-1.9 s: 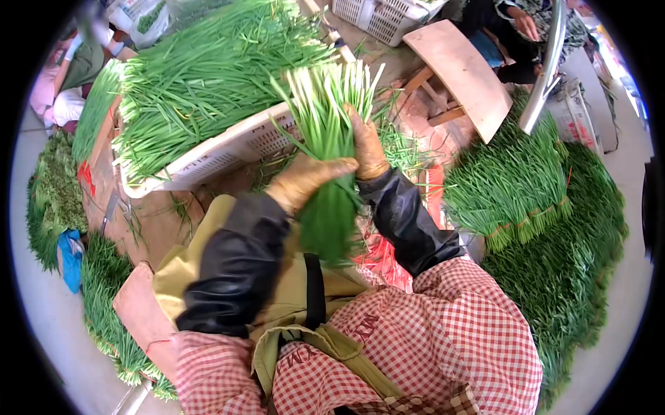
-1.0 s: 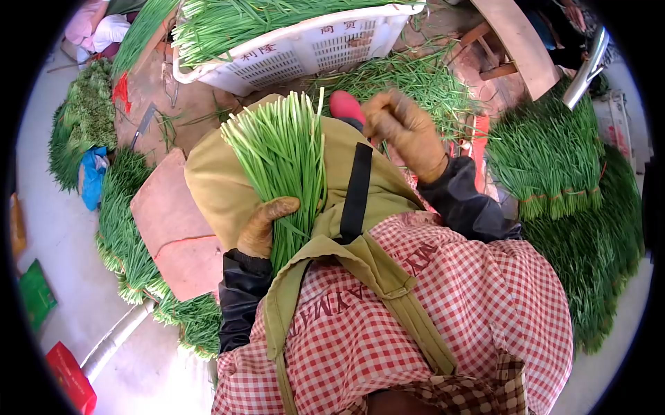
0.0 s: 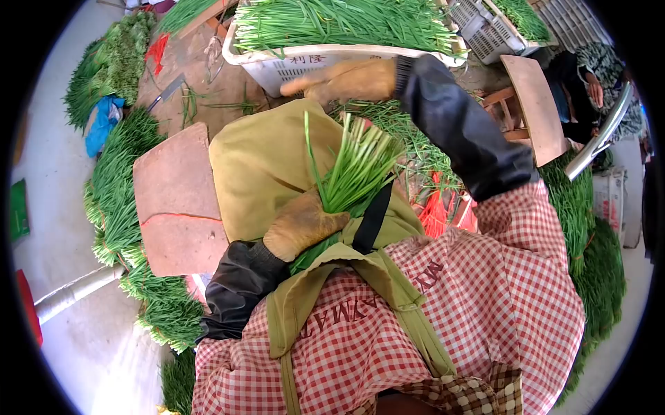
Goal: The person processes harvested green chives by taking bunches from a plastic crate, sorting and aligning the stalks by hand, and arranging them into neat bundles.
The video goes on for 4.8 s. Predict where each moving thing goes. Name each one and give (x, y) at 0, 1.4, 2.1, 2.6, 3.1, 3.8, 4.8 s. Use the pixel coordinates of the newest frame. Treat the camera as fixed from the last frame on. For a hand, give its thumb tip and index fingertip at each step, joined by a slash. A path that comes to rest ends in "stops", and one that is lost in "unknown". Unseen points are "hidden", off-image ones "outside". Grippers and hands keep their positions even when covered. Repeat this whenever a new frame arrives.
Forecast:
bunch of green chives: (341, 187) (366, 165) (382, 169) (364, 163) (368, 177) (289, 170) (303, 171)
left hand: (351, 218)/(348, 193) (363, 188)/(362, 172) (381, 219)/(383, 193) (369, 197)/(363, 170) (355, 194)/(339, 143) (290, 190)/(316, 152) (296, 186)/(326, 151)
right hand: (313, 101)/(303, 102) (418, 116)/(410, 117) (397, 110)/(396, 110) (462, 132)/(411, 128) (429, 102)/(368, 88) (327, 85)/(319, 71) (387, 57)/(391, 53)

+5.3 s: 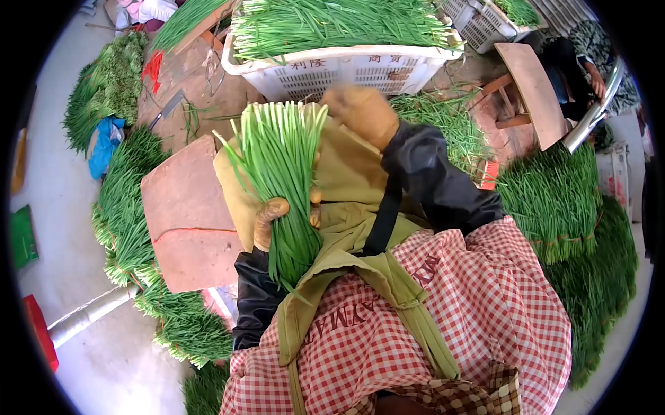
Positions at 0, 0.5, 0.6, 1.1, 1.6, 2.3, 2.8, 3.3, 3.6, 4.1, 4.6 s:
bunch of green chives: (288, 185) (314, 204) (323, 194) (319, 181) (310, 198) (328, 203) (327, 192) (325, 194) (327, 191) (327, 191) (326, 214)
left hand: (281, 205)/(310, 163) (320, 219)/(344, 206) (325, 215)/(350, 207) (327, 208)/(334, 180) (307, 217)/(283, 175) (316, 216)/(308, 170) (320, 209)/(342, 174) (315, 216)/(334, 170) (319, 213)/(330, 167) (323, 207)/(338, 167) (327, 166)/(315, 151)
right hand: (328, 111)/(328, 102) (297, 108)/(295, 116) (303, 104)/(298, 110) (384, 92)/(335, 111) (352, 154)/(328, 126) (323, 135)/(334, 130) (329, 153)/(342, 138) (370, 82)/(360, 87) (404, 155)/(411, 150) (344, 134)/(335, 121) (336, 141)/(324, 127)

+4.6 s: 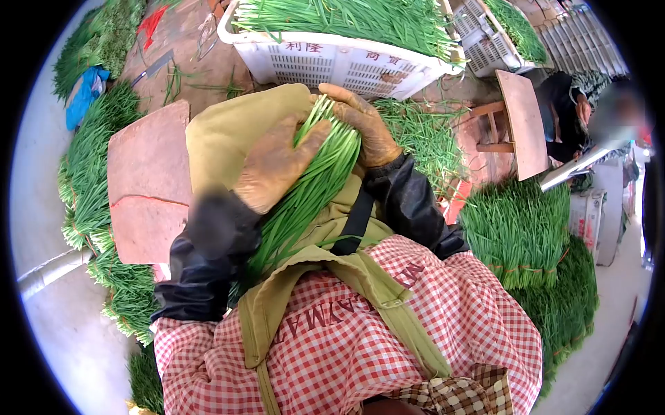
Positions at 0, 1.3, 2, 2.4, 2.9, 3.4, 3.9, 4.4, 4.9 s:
bunch of green chives: (310, 189) (300, 189) (296, 188) (317, 190) (329, 147) (425, 66) outside (252, 114) (240, 79)
left hand: (325, 131)/(308, 116) (305, 128)/(307, 129) (227, 103)/(220, 101) (320, 140)/(310, 136) (304, 166)/(304, 152) outside (295, 41)/(321, 76) (171, 92)/(241, 96) (172, 115)/(235, 113)
right hand: (340, 107)/(325, 91) (324, 115)/(314, 115) (325, 116)/(316, 118) (326, 111)/(319, 115) (406, 32)/(398, 36) outside unknown

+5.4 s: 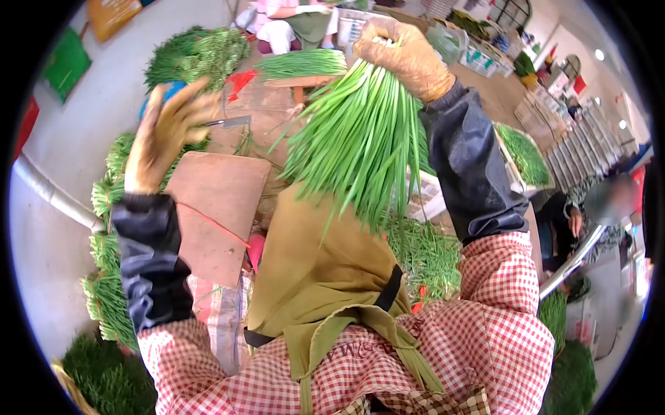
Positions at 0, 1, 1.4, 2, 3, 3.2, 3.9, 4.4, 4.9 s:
bunch of green chives: (359, 140) (256, 269) (157, 225) (187, 263) (407, 231) (407, 231) (407, 231) (407, 231) hidden
left hand: (159, 91)/(209, 86) (230, 232)/(253, 223) (166, 238)/(149, 201) (198, 252)/(169, 233) (423, 117)/(400, 55) (466, 198)/(467, 95) (434, 298)/(452, 228) (519, 224)/(542, 151) (503, 76)/(502, 43)
right hand: (354, 54)/(358, 55) (245, 214)/(242, 212) (167, 245)/(164, 244) (370, 189)/(358, 185) (486, 214)/(482, 213) (527, 208)/(524, 200) (581, 300)/(582, 285) (598, 260)/(593, 244) (466, 166)/(464, 167)

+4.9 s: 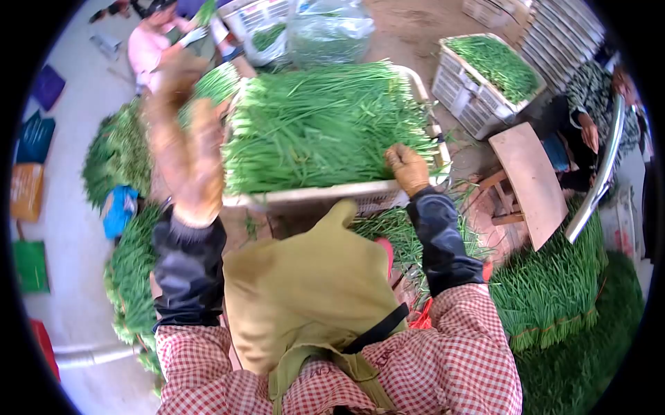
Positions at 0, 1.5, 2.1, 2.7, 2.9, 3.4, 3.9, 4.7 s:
bunch of green chives: hidden (359, 51) (357, 53) (350, 46) (353, 50) (347, 46) (354, 53) (337, 131)
left hand: (218, 115)/(193, 73) (346, 49)/(346, 46) (347, 54)/(343, 47) (339, 48)/(337, 50) (338, 47)/(336, 47) (334, 48)/(334, 48) (338, 60)/(339, 45) (290, 143)/(306, 109)
right hand: (385, 154)/(386, 155) (369, 114)/(375, 112) (365, 51)/(359, 52) (376, 35)/(375, 35) (391, 64)/(390, 61) (387, 47)/(384, 50) (377, 37)/(370, 38) (410, 125)/(391, 133)

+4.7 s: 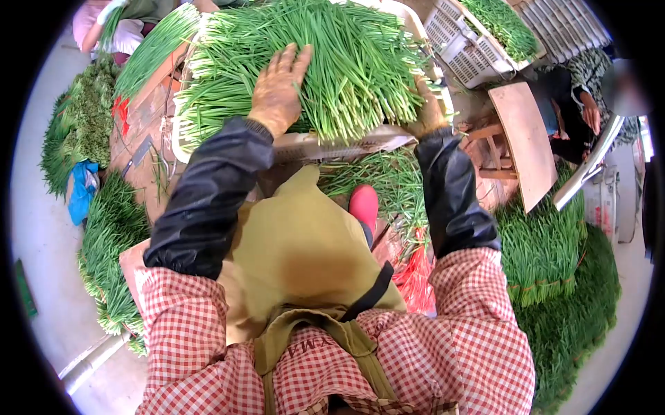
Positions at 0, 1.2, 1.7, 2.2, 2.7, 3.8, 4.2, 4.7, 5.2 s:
bunch of green chives: (343, 75) (321, 93) (300, 105) (324, 103) (327, 102) (287, 126) (304, 127) (308, 117) (330, 131)
left hand: (289, 86)/(310, 49) (295, 103)/(307, 96) (308, 117)/(307, 118) (308, 129)/(310, 127) (320, 129)/(325, 128) (289, 160)/(298, 158) (297, 159)/(308, 153) (319, 159)/(320, 159) (231, 185)/(236, 160)
right hand: (421, 75)/(397, 81) (344, 121)/(333, 120) (308, 133)/(308, 136) (358, 126)/(355, 129) (327, 136)/(327, 140) (354, 140)/(358, 160) (293, 135)/(288, 141) (313, 137)/(305, 162) (428, 136)/(413, 129)

